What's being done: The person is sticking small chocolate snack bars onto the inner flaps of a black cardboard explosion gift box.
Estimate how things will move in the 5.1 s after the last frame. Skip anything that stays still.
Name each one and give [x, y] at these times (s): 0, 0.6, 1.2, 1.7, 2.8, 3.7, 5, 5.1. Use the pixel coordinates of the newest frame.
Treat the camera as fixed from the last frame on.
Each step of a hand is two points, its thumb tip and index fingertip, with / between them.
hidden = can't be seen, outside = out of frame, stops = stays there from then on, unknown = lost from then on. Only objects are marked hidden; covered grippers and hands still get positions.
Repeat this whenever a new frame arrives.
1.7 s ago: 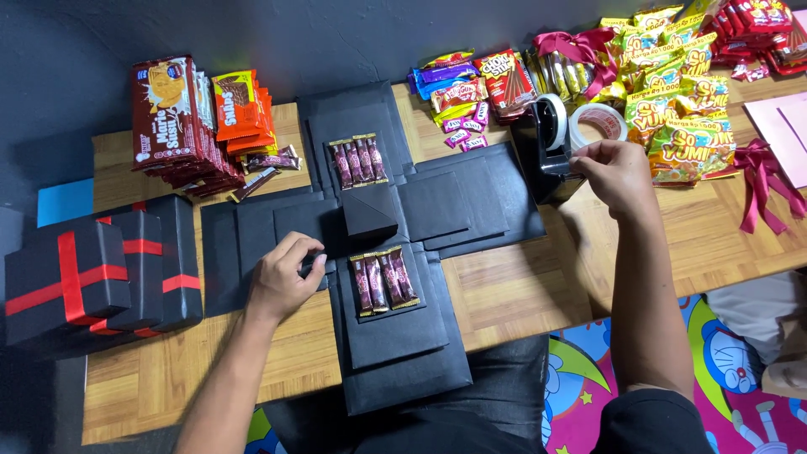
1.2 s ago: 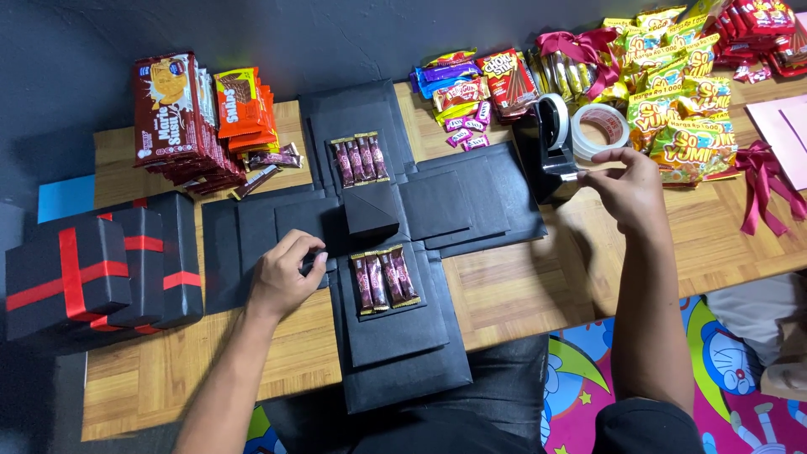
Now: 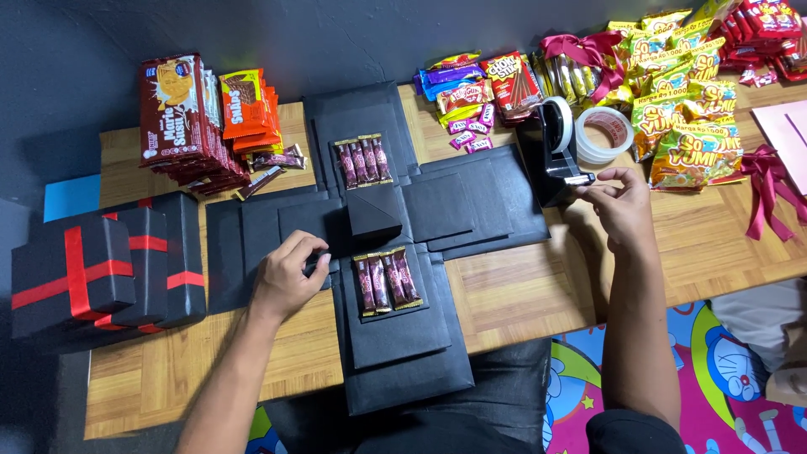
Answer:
strip of clear tape: [577, 180] [577, 181] [419, 251] [367, 268] [365, 274] [367, 278] stops
left hand: [327, 254]/[325, 251] [326, 254]/[325, 251] [340, 270]/[347, 268] [363, 286]/[363, 285] [356, 276]/[359, 275] [356, 286]/[348, 297] stops
right hand: [581, 190]/[600, 175] [573, 204]/[587, 183] [438, 257]/[424, 234] [387, 269]/[364, 258] [371, 280]/[376, 275] [379, 288]/[386, 285] [376, 283]/[388, 276] [380, 280]/[391, 274]

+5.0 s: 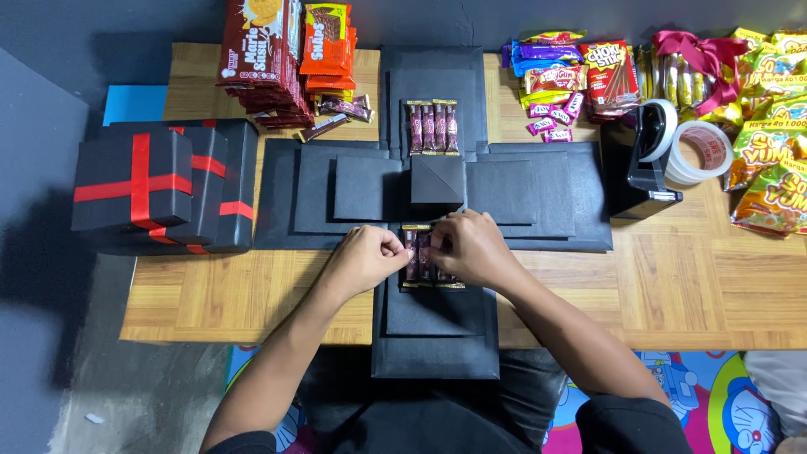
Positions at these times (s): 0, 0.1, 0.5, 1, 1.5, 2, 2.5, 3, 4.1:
strip of clear tape: hidden hidden hidden hidden hidden hidden [663, 176] [656, 180] [667, 195]
left hand: [407, 257]/[401, 262] [408, 257]/[401, 264] [393, 259]/[401, 254] [405, 271]/[415, 262] [404, 276]/[420, 264] [386, 233]/[394, 227] [384, 222]/[385, 218] stops
right hand: [427, 256]/[440, 252] [432, 254]/[444, 251] [468, 262]/[467, 251] [471, 277]/[454, 265] [470, 281]/[451, 266] [475, 259]/[470, 249] [673, 184]/[675, 181] [667, 188]/[669, 186] [672, 201]/[695, 196]

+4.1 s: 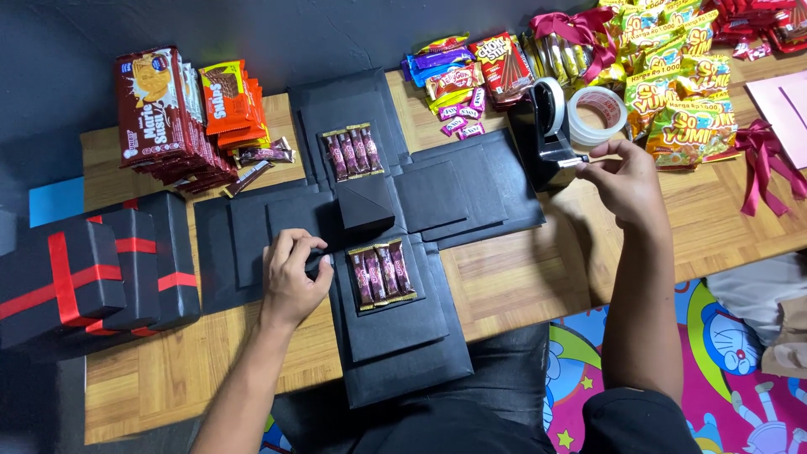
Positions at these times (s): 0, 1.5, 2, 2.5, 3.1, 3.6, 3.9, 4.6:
strip of clear tape: [571, 161] [572, 163] [508, 192] [376, 253] [374, 260] [367, 262] [366, 256] [367, 267]
left hand: [323, 261]/[322, 249] [326, 261]/[323, 251] [324, 255]/[326, 246] [368, 266]/[367, 266] [371, 271]/[363, 276] [362, 266]/[360, 271] [347, 257]/[345, 270] [357, 268]/[341, 282]
right hand: [576, 166]/[594, 156] [572, 179]/[581, 161] [527, 199]/[524, 175] [396, 260]/[379, 248] [393, 253]/[376, 243] [373, 264]/[371, 260] [385, 262]/[387, 263] [385, 271]/[390, 271]

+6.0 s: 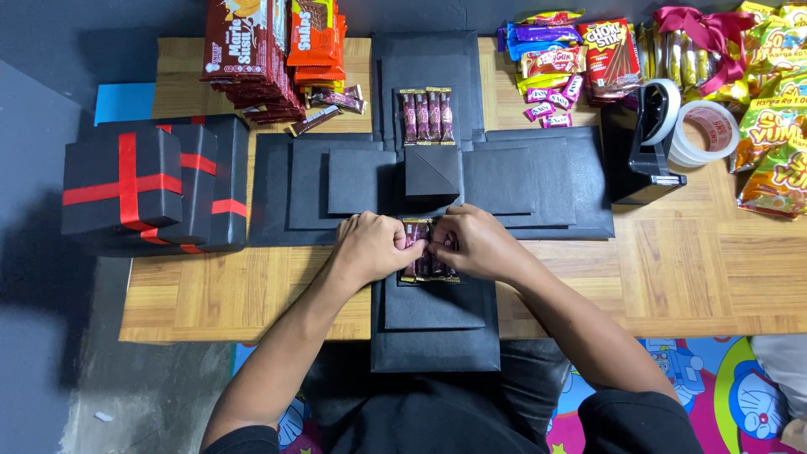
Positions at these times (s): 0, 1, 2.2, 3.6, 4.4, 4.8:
left hand: [424, 247]/[399, 255] [402, 255]/[402, 237] [410, 289]/[416, 255] [391, 239]/[388, 241] [388, 238]/[387, 240] [383, 236]/[384, 240]
right hand: [434, 252]/[443, 250] [453, 269]/[461, 244] [454, 288]/[440, 252] [683, 162]/[685, 159] [676, 160]/[676, 154] [680, 167]/[697, 159]

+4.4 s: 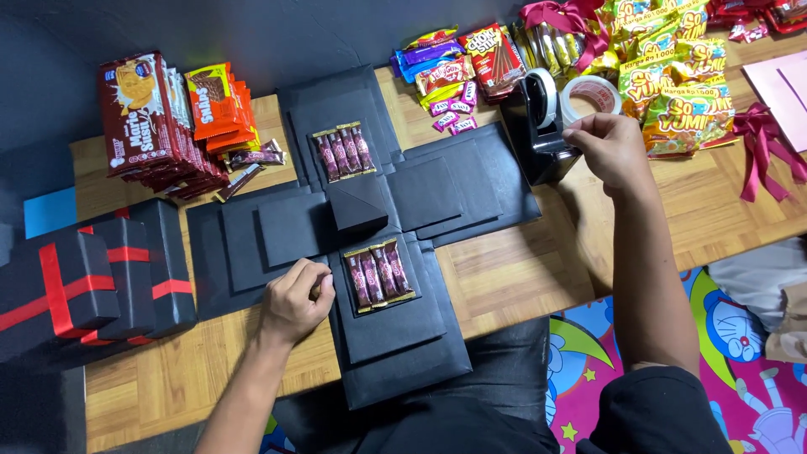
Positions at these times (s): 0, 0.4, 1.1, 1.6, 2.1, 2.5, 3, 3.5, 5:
strip of clear tape: [557, 136] [559, 140] [566, 156] [566, 157] [565, 158] [565, 158] [565, 157] [565, 157] [526, 193]
left hand: [329, 275]/[329, 277] [323, 275]/[325, 278] [322, 275]/[326, 278] [322, 276]/[326, 279] [321, 276]/[325, 280] [322, 277]/[325, 279] [320, 276]/[325, 279] [329, 276]/[328, 278] [347, 295]/[335, 284]
right hand: [567, 135]/[566, 130] [569, 141]/[581, 130] [578, 165]/[589, 162] [573, 167]/[573, 165] [577, 164]/[576, 166] [568, 168]/[571, 170] [565, 167]/[568, 167] [564, 167]/[567, 166] [527, 195]/[528, 192]

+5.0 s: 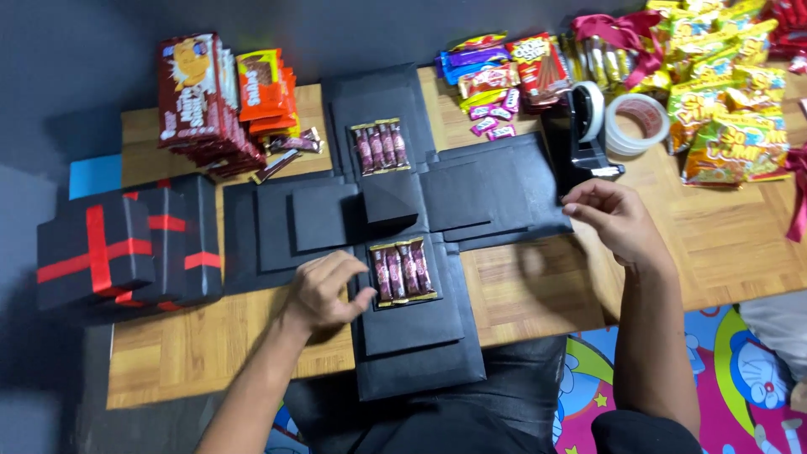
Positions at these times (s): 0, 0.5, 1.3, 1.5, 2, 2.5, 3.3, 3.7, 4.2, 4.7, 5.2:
strip of clear tape: [564, 206] [467, 230] [419, 237] [418, 239] [418, 238] [418, 238] [424, 240] hidden hidden hidden hidden
left hand: [374, 287]/[363, 275] [393, 280]/[399, 259] [401, 313]/[408, 264] [401, 312]/[408, 265] [402, 310]/[411, 266] stops
right hand: [564, 208]/[566, 205] [477, 247]/[464, 231] [432, 266]/[427, 241] [435, 268]/[426, 239] [432, 268]/[425, 239] [430, 271]/[422, 243] [434, 241]/[431, 237] [454, 268]/[448, 264] [439, 268]/[441, 268] [442, 269]/[442, 267] [446, 259]/[451, 262]

